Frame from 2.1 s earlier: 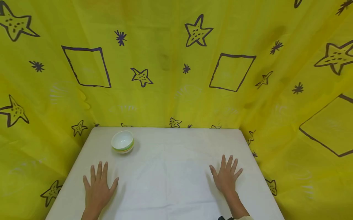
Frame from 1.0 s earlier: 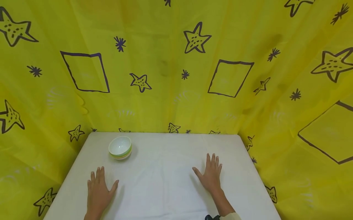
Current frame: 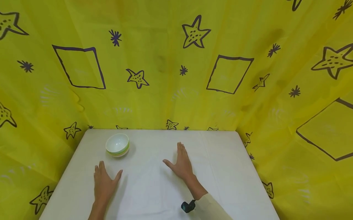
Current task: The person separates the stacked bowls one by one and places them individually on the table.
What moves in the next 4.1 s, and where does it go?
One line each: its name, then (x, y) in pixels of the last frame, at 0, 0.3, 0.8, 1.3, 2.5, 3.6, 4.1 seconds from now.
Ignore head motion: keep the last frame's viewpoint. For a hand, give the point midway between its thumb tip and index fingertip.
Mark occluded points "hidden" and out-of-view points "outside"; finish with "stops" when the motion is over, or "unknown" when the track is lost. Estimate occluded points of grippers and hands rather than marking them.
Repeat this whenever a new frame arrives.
left hand: (113, 167) (114, 166) (113, 163) (114, 160) (117, 154) (118, 152) (117, 151)
right hand: (174, 152) (166, 151) (154, 149) (144, 145) (133, 142) (125, 143) (124, 143)

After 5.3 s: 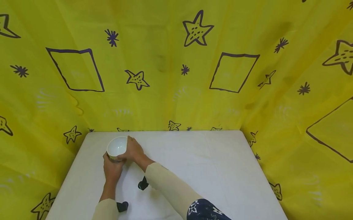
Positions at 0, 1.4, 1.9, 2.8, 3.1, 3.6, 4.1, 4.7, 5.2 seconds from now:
white bowl: (117, 147) (117, 145) (116, 142) (119, 140) (126, 138) (136, 136) (145, 137) (146, 143) (144, 148)
right hand: (124, 147) (122, 148) (123, 143) (125, 141) (131, 139) (141, 137) (150, 138) (151, 144) (150, 148)

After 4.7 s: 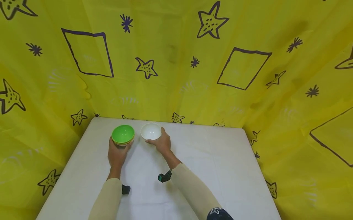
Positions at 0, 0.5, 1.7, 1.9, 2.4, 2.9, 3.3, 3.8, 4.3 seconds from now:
right hand: (155, 134) (153, 138) (152, 139) (153, 137) (144, 129) (132, 129) (128, 133) (126, 137) (129, 136)

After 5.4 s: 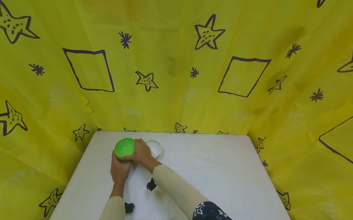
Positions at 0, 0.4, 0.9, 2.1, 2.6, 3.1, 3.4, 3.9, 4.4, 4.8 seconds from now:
green bowl: (125, 147) (125, 147) (126, 147) (130, 141) (139, 139) (147, 139) (154, 140) (162, 140) (168, 143) (170, 145)
right hand: (131, 151) (130, 151) (131, 151) (134, 145) (143, 142) (150, 143) (157, 143) (166, 143) (172, 147) (173, 149)

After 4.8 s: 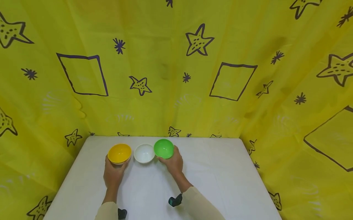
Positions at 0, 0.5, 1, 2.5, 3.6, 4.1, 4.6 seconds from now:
right hand: (167, 152) (168, 155) (171, 155) (124, 148) (123, 155) stops

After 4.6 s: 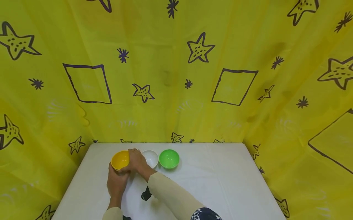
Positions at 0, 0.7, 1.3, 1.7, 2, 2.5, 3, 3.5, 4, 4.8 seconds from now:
yellow bowl: (121, 160) (121, 160) (121, 157) (123, 153) (128, 151) (137, 150) (148, 149) (169, 150) (188, 150) (193, 154)
right hand: (126, 162) (125, 162) (125, 157) (127, 155) (132, 154) (141, 151) (153, 150) (173, 151) (192, 152) (198, 156)

